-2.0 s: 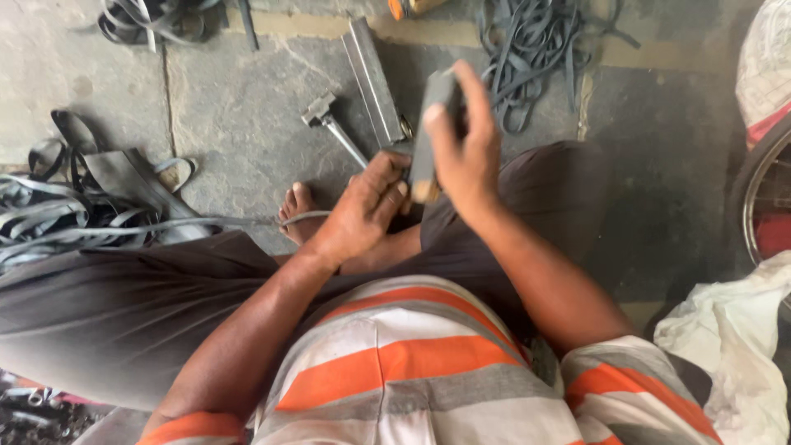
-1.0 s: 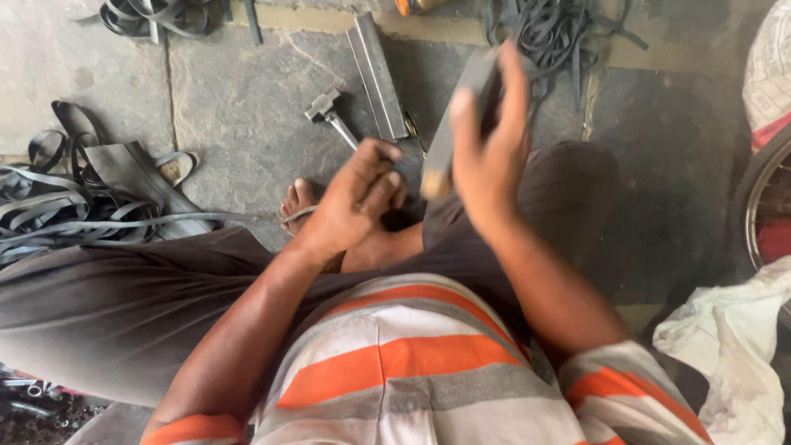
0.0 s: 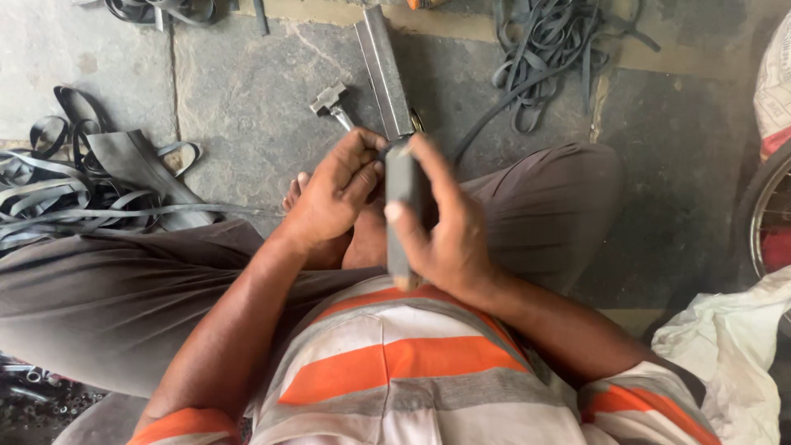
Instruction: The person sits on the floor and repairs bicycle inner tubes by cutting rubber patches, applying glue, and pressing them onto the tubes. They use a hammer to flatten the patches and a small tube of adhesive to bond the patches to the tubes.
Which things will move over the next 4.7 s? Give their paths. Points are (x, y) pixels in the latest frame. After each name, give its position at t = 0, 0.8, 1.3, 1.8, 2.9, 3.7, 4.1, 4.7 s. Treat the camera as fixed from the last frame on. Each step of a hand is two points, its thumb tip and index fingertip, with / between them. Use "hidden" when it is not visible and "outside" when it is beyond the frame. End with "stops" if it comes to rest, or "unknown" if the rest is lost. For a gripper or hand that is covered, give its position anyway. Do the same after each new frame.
grey sanding block with wooden core: (403, 213) (451, 148) (408, 197) (449, 85) (447, 52) stops
yellow and red glue tube: hidden hidden hidden outside outside outside outside (387, 134)
long grey rubber strip: (386, 148) (299, 211) (384, 154) (356, 201) (395, 115) (363, 179) (367, 123) (369, 159)
left hand: (387, 170)/(393, 154) (393, 173)/(404, 156) (387, 172)/(401, 148) (356, 146)/(357, 135) (392, 121)/(387, 85) (382, 122)/(387, 133) (367, 98)/(376, 103) (371, 120)/(380, 127)
right hand: (409, 179)/(438, 122) (445, 121)/(484, 70) (417, 155)/(451, 99) (436, 84)/(461, 24) (411, 106)/(408, 113) outside outside (389, 116)/(387, 95)

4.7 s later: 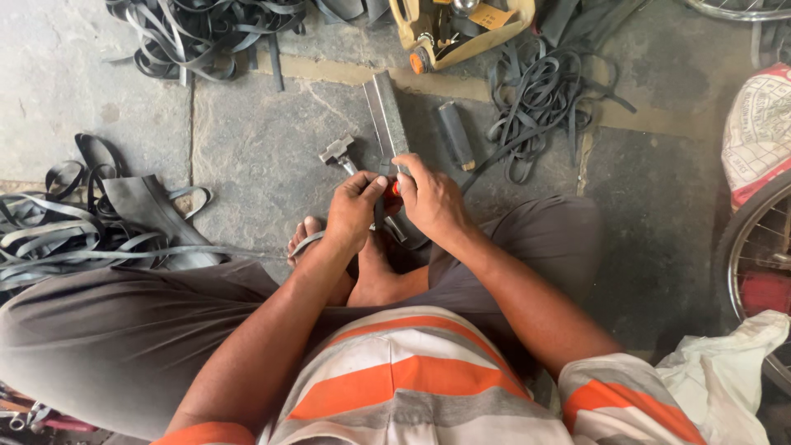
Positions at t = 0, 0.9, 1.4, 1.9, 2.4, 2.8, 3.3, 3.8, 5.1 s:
yellow and red glue tube: (394, 189) (373, 192) (380, 187) (394, 169) (448, 147) (447, 132) (427, 132) (420, 138) (411, 93)
small black glue cap: hidden (375, 193) (379, 81) hidden hidden hidden hidden hidden hidden
long grey rubber strip: (377, 213) (303, 244) (304, 240) (302, 232) (303, 243) (395, 158) (393, 157) (392, 160) (399, 156)
left hand: (380, 177)/(388, 183) (361, 177)/(369, 181) (371, 170)/(379, 177) (390, 169)/(396, 176) (381, 191)/(386, 198) (396, 161)/(398, 167) stops
right hand: (399, 177)/(398, 159) (387, 192)/(387, 185) (381, 86)/(382, 75) (401, 145)/(403, 165) (450, 137)/(445, 140) (446, 130)/(452, 124) (426, 133)/(439, 115) (418, 139)/(433, 120) (417, 70)/(421, 65)

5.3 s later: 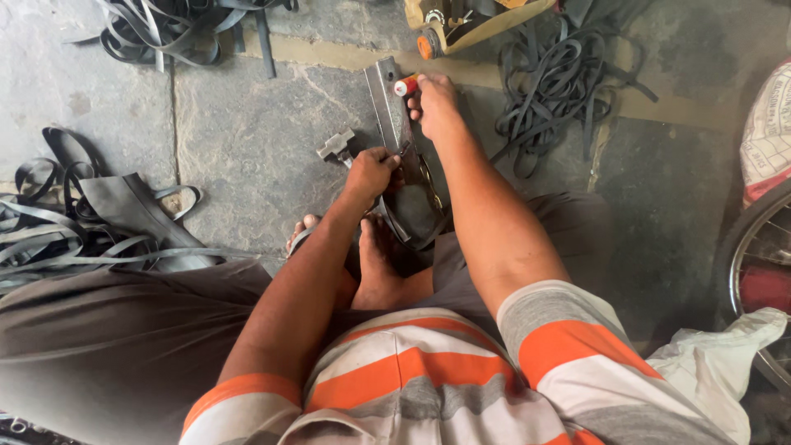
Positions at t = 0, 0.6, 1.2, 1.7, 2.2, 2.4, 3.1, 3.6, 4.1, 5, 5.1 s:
right hand: (415, 58)/(412, 59) (426, 154)/(418, 138) (430, 169)/(410, 146) (436, 171)/(410, 145) (433, 164)/(407, 142) (430, 165)/(406, 144) (433, 164)/(409, 141) (431, 165)/(405, 142) (442, 166)/(411, 137) (444, 150)/(430, 118) (435, 139)/(430, 105)

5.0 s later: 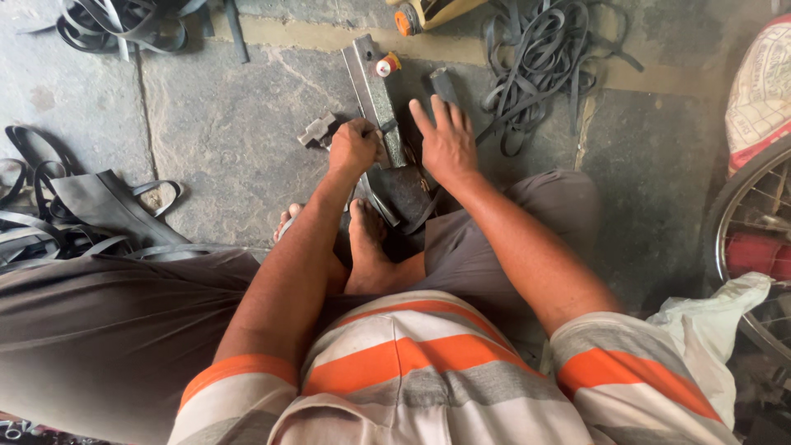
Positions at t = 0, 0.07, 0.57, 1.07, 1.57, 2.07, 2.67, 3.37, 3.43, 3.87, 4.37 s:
yellow and red glue tube: (387, 66) (387, 66) (392, 78) (398, 92) (415, 127) (412, 133) (393, 124) (398, 133) (403, 132) (413, 130) outside
small black glue cap: hidden hidden hidden (420, 95) (449, 130) (446, 137) (423, 128) hidden hidden hidden hidden
long grey rubber strip: (386, 127) (385, 127) (371, 120) (376, 87) (403, 106) (403, 110) (357, 160) (367, 160) (370, 161) (373, 128) (376, 89)
left hand: (381, 130)/(380, 136) (381, 130)/(381, 136) (367, 122)/(369, 125) (376, 93)/(379, 96) (397, 115)/(398, 117) (394, 119)/(394, 115) (372, 110)/(371, 106) (380, 115)/(380, 112) (383, 116)/(382, 114) (393, 117)/(390, 117) (375, 96)/(376, 100)
right hand: (428, 131)/(412, 98) (419, 120)/(412, 84) (361, 61)/(361, 38) (410, 97)/(415, 87) (453, 132)/(458, 120) (441, 137)/(440, 127) (419, 133)/(424, 126) (419, 135)/(430, 138) (426, 131)/(436, 132) (438, 127)/(443, 102) outside

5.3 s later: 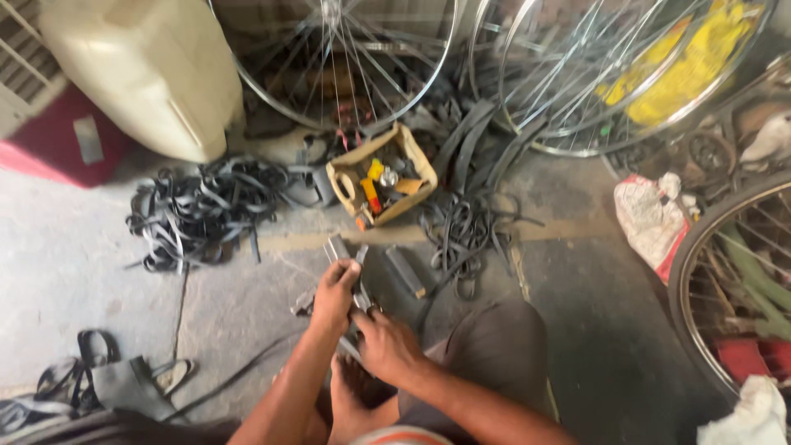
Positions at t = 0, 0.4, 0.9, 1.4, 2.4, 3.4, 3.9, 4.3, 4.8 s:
long grey rubber strip: (360, 269) (338, 303) (334, 305) (328, 327) (355, 269) (350, 266) (349, 276) stops
long dark rubber strip: (430, 303) (430, 303) (430, 303) (419, 322) (376, 260) (390, 299) (385, 308) (388, 316) (385, 315)
left hand: (359, 265)/(361, 267) (338, 263)/(341, 264) (333, 265)/(334, 266) (326, 265)/(330, 266) (358, 273)/(353, 270) (344, 274)/(350, 262) (345, 281)/(352, 268) (346, 283)/(354, 273) (354, 287)/(355, 278)
right hand: (363, 331)/(355, 308) (346, 334)/(343, 312) (339, 336)/(337, 315) (347, 339)/(347, 330) (373, 273)/(372, 259) (378, 271)/(373, 264) (363, 277)/(366, 267) (361, 277)/(366, 268) (360, 278)/(381, 261)

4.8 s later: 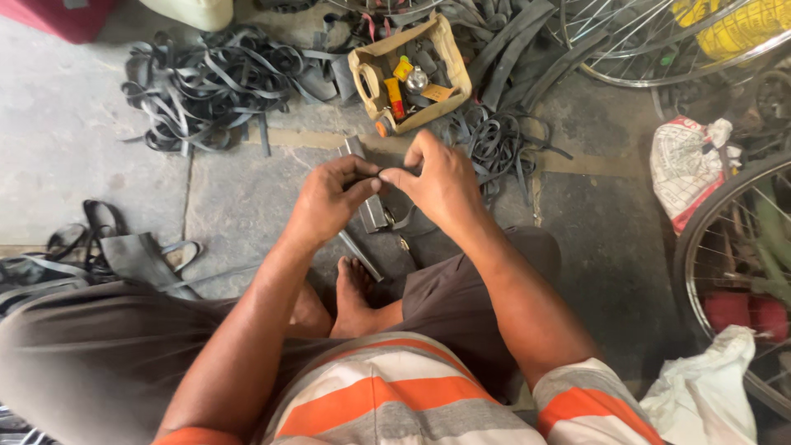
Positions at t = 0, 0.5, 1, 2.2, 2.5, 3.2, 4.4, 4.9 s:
small metal hammer: (355, 250) (355, 250) (355, 250) (355, 250) (336, 230) (425, 248) (386, 185) (389, 184)
brass-handled scissors: (402, 241) (402, 241) (390, 206) (399, 160) stops
long grey rubber strip: (377, 174) (386, 208) (372, 186) (361, 180) (353, 171) (358, 177) stops
long dark rubber strip: (405, 219) (444, 187) (424, 169) (416, 174) (408, 173) (412, 173) (431, 166) (433, 163)
left hand: (378, 185)/(378, 176) (370, 206)/(373, 208) (368, 185)/(363, 186) (357, 181)/(357, 181) (344, 168)/(346, 164) (352, 175)/(350, 177) (360, 178)/(360, 179) (359, 176)/(360, 178)
right hand: (385, 176)/(411, 160) (487, 174)/(488, 158) (390, 249)/(401, 237) (385, 231)/(388, 229) (335, 233)/(336, 229) (413, 243)/(411, 243) (378, 188)/(391, 186) (378, 184)/(393, 180)

